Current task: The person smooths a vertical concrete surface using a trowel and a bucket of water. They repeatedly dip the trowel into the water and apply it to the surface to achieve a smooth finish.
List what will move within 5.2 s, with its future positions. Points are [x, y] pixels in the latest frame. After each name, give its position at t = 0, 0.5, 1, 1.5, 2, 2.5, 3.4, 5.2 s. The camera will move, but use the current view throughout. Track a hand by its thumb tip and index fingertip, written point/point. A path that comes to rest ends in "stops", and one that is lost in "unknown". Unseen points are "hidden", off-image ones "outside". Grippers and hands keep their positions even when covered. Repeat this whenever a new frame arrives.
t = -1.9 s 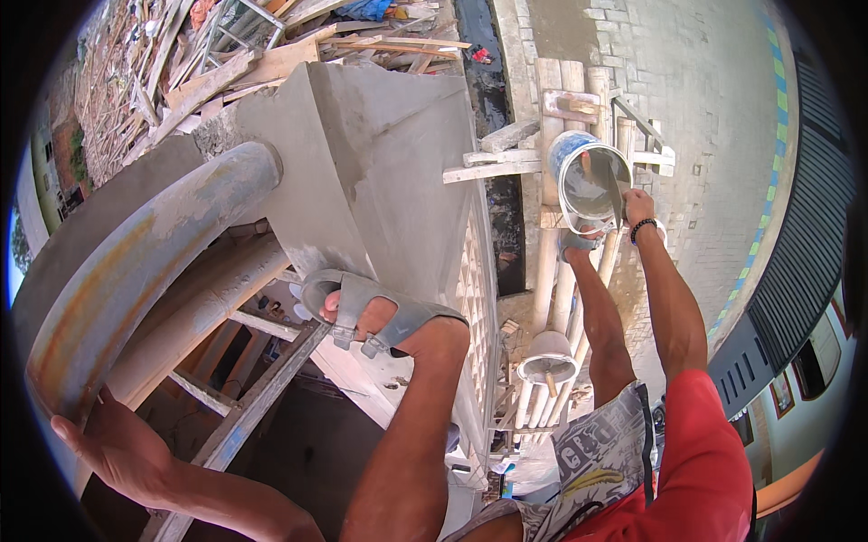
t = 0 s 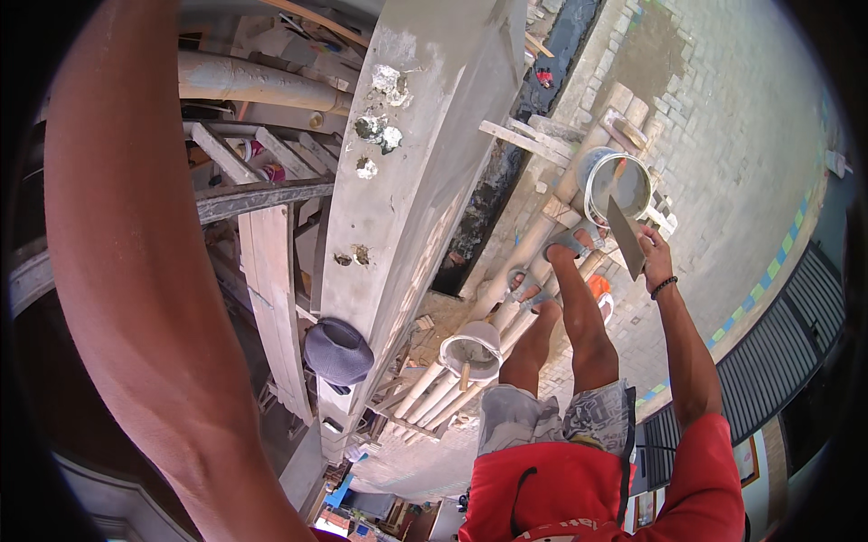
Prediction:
rectangular trowel with wooden handle: [625, 238] [606, 255] [592, 265] [620, 276] [547, 267] [498, 337] [503, 342] [603, 319]
right hand: [639, 233]/[636, 228] [621, 250]/[618, 245] [605, 260]/[602, 254] [614, 245]/[611, 237] [550, 258]/[550, 255] [491, 332]/[496, 326] [495, 338]/[501, 332] [590, 299]/[575, 303]

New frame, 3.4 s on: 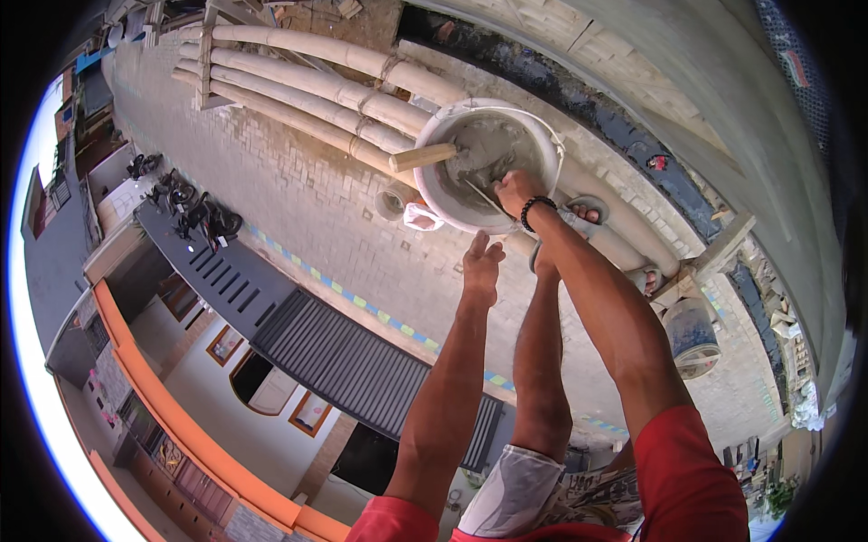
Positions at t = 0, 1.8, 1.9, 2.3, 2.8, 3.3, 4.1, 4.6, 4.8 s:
rectangular trowel with wooden handle: [491, 196] [646, 417] [642, 428] [662, 441] [752, 415] [801, 388] [816, 380] [809, 375] [800, 379]
left hand: [498, 243]/[480, 232] [714, 463]/[743, 450] [717, 462]/[745, 450] [770, 387]/[773, 387] [806, 316]/[802, 312] [806, 312]/[803, 307] [802, 318]/[798, 318] [802, 319]/[798, 321] [802, 331]/[798, 325]
right hand: [497, 183]/[505, 189] [666, 401]/[659, 383] [664, 408]/[659, 389] [666, 448]/[670, 426] [743, 428]/[754, 407] [794, 402]/[797, 383] [812, 386]/[805, 382] [805, 384]/[800, 377] [796, 390]/[793, 378]

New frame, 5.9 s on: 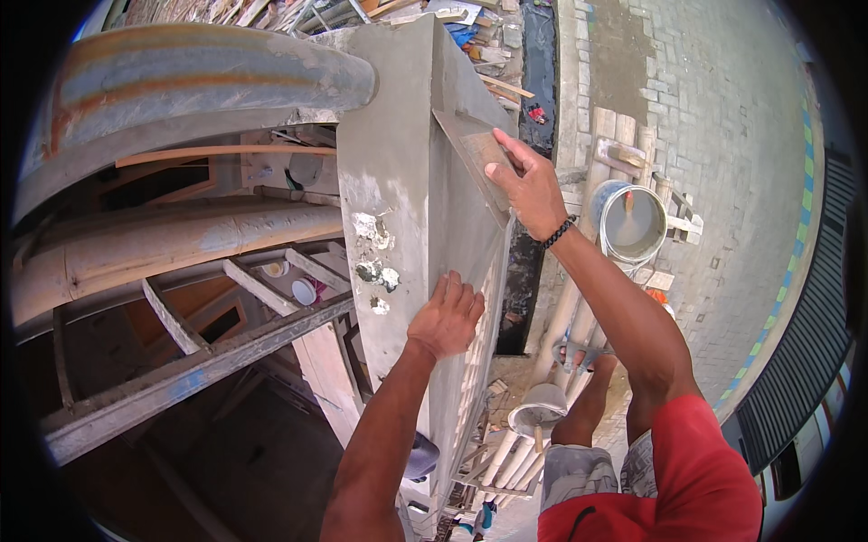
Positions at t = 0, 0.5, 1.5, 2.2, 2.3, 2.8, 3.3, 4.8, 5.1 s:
rectangular trowel with wooden handle: [475, 160] [457, 136] [482, 102] [483, 81] [471, 79] [490, 89] [508, 145] [530, 113] [465, 63]
right hand: [493, 166]/[499, 135] [467, 145]/[482, 112] [485, 104]/[497, 78] [490, 81]/[502, 57] [479, 85]/[490, 60] [500, 90]/[509, 67] [527, 162]/[508, 137] [546, 127]/[555, 85] [504, 63]/[482, 24]

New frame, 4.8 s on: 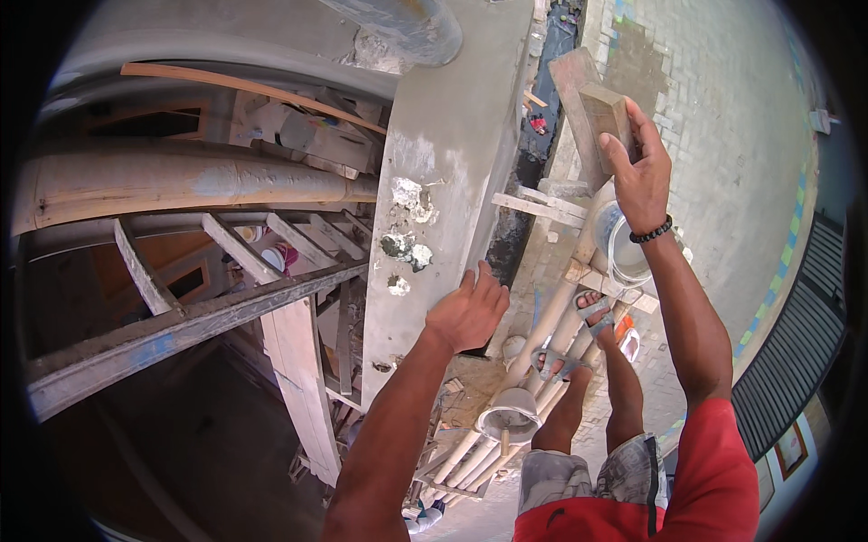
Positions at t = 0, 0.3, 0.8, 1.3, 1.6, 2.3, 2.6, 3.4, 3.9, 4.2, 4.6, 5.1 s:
rectangular trowel with wooden handle: [594, 122] [556, 58] [547, 55] [553, 42] [513, 119] [559, 81] [505, 171] [553, 129] [540, 151] [517, 116] [600, 138] [521, 112]
right hand: [608, 138]/[622, 103] [593, 70]/[584, 29] [584, 62]/[571, 20] [587, 56]/[572, 16] [557, 127]/[536, 82] [565, 82]/[582, 60] [513, 174]/[528, 152] [563, 127]/[573, 107] [548, 149]/[557, 128] [526, 119]/[537, 98] [616, 154]/[632, 110] [561, 127]/[536, 82]

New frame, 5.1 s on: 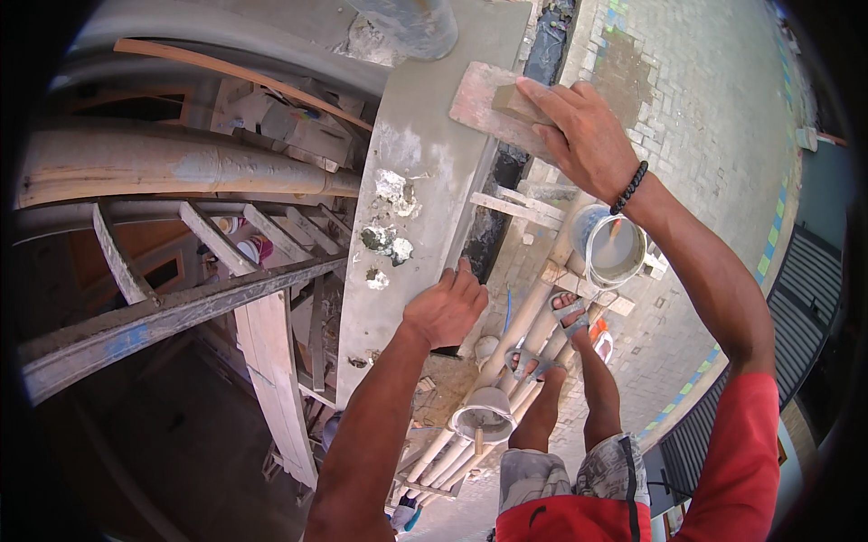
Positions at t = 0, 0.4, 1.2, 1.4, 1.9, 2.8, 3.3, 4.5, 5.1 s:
rectangular trowel with wooden handle: [509, 111] [539, 46] [508, 125] [520, 228] [624, 267] [654, 231] [596, 98] [527, 174] [502, 179]
right hand: [548, 129]/[526, 83] [568, 48]/[554, 14] [510, 126]/[528, 112] [528, 227]/[536, 212] [631, 270]/[630, 266] [667, 243]/[666, 229] [621, 120]/[630, 82] [563, 193]/[568, 133] [502, 184]/[526, 157]

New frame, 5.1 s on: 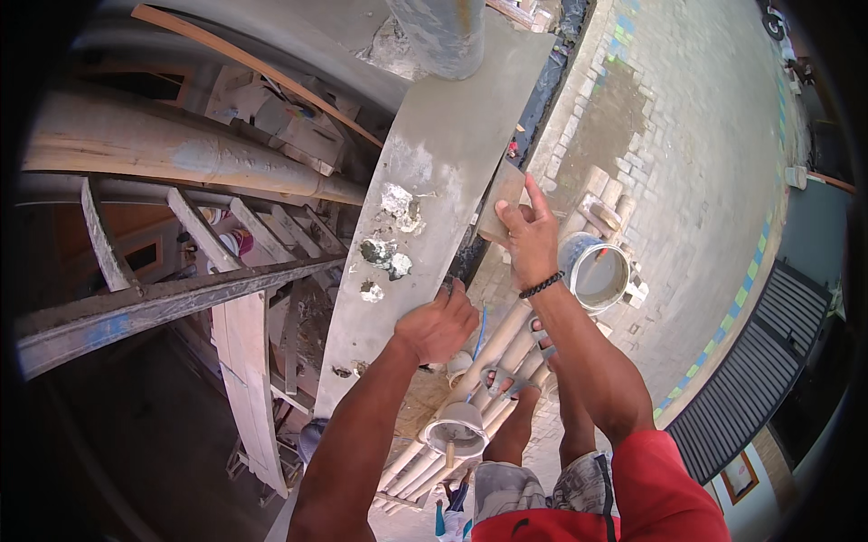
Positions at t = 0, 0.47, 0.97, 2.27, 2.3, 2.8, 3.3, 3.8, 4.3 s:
rectangular trowel with wooden handle: [499, 203] [571, 112] [494, 190] [552, 114] [540, 103] [542, 155] [535, 186] [500, 227] [463, 231]
left hand: [458, 328]/[467, 306] [459, 326]/[466, 304] [459, 326]/[465, 305] [454, 328]/[465, 305] [453, 328]/[465, 305] [453, 329]/[466, 306] [454, 329]/[464, 306] [444, 334]/[461, 310] [437, 336]/[450, 314]
right hand: [499, 209]/[524, 183] [601, 130]/[604, 90] [557, 206]/[536, 160] [552, 119]/[576, 96] [546, 110]/[571, 89] [545, 158]/[572, 137] [540, 188]/[562, 166] [504, 230]/[519, 208] [472, 239]/[482, 201]

